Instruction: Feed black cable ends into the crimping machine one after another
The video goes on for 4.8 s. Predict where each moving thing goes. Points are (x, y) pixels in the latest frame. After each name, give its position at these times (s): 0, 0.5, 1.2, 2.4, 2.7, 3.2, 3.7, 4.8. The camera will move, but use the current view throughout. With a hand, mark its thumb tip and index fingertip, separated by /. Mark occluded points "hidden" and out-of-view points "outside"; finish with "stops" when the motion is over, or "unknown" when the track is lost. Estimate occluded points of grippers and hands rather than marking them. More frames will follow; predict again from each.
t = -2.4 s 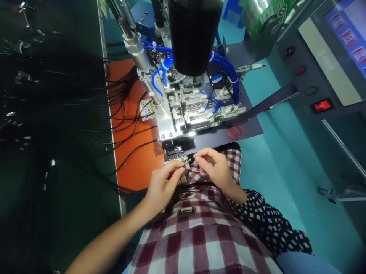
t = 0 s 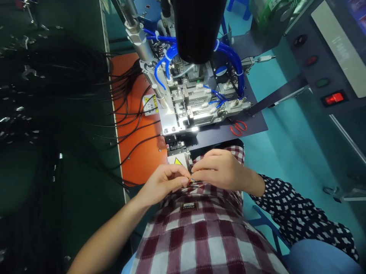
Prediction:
black cable with stripped wire ends: (189, 180) (189, 182) (182, 161) (178, 159) stops
left hand: (191, 179)/(190, 182) (189, 181)/(189, 185) (182, 164)/(179, 166) (177, 159)/(176, 162) (178, 160)/(177, 163) (177, 159)/(176, 163) (179, 160)/(178, 164) (181, 161)/(179, 163)
right hand: (198, 174)/(191, 180) (195, 189)/(195, 181) (187, 162)/(188, 164) (182, 161)/(182, 164) (181, 159)/(182, 161) (182, 159)/(183, 162) (181, 159)/(183, 161) (187, 158)/(187, 158)

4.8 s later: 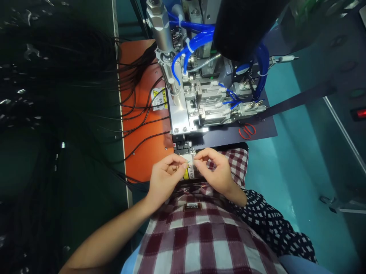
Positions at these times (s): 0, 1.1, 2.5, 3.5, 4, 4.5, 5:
right hand: (196, 160)/(195, 161) (195, 166)/(191, 163) (193, 158)/(193, 163) (194, 161)/(196, 165) (194, 158)/(191, 159) (188, 161)/(190, 165) (189, 161)/(190, 164)

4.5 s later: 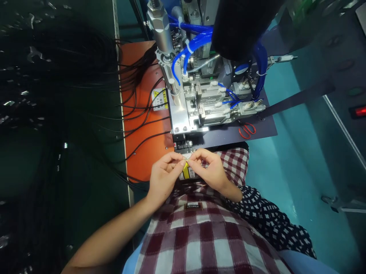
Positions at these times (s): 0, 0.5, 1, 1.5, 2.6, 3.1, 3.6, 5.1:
black cable with stripped wire ends: (184, 160) (185, 160) (186, 159) (187, 158) (186, 146) stops
left hand: (186, 161)/(184, 161) (186, 160)/(184, 161) (187, 160)/(185, 162) (189, 160)/(187, 162) (173, 153)/(186, 145) (175, 152)/(185, 145) stops
right hand: (189, 160)/(191, 164) (189, 160)/(191, 163) (191, 158)/(189, 157) (191, 156)/(191, 161) (194, 141)/(196, 146) stops

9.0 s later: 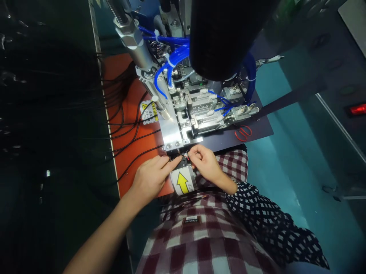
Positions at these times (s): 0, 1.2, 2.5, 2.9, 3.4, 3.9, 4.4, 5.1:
black cable with stripped wire ends: (181, 157) (181, 156) (181, 156) (182, 156) (182, 155) (157, 166) (159, 164) (141, 149)
left hand: (168, 164)/(179, 157) (166, 164)/(179, 157) (166, 164)/(180, 157) (174, 169)/(182, 157) (177, 167)/(182, 155) (156, 191)/(150, 173) (147, 182)/(147, 165) (144, 179)/(153, 166)
right hand: (188, 154)/(190, 157) (189, 151)/(191, 156) (188, 152)/(191, 157) (187, 152)/(191, 156) (187, 152)/(191, 155) (188, 151)/(190, 155) (193, 149)/(192, 153) (212, 151)/(211, 154)

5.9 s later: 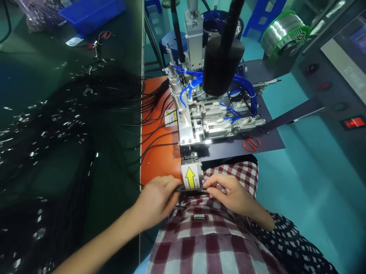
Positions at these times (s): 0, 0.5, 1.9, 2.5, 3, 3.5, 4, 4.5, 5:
black cable with stripped wire ends: (188, 190) (198, 182) (194, 169) (193, 169) (193, 168) (193, 167) (193, 171) (193, 173) (191, 169)
left hand: (178, 191)/(182, 187) (198, 185)/(199, 186) (194, 171)/(190, 173) (194, 171)/(190, 173) (195, 169)/(189, 172) (195, 170)/(190, 172) (195, 172)/(193, 176) (195, 174)/(192, 178) (192, 170)/(187, 172)
right hand: (208, 187)/(205, 188) (203, 179)/(202, 181) (203, 174)/(198, 171) (196, 168)/(198, 168) (195, 166)/(195, 166) (202, 162)/(199, 160) (196, 171)/(196, 171) (198, 171)/(203, 175) (200, 171)/(196, 167)

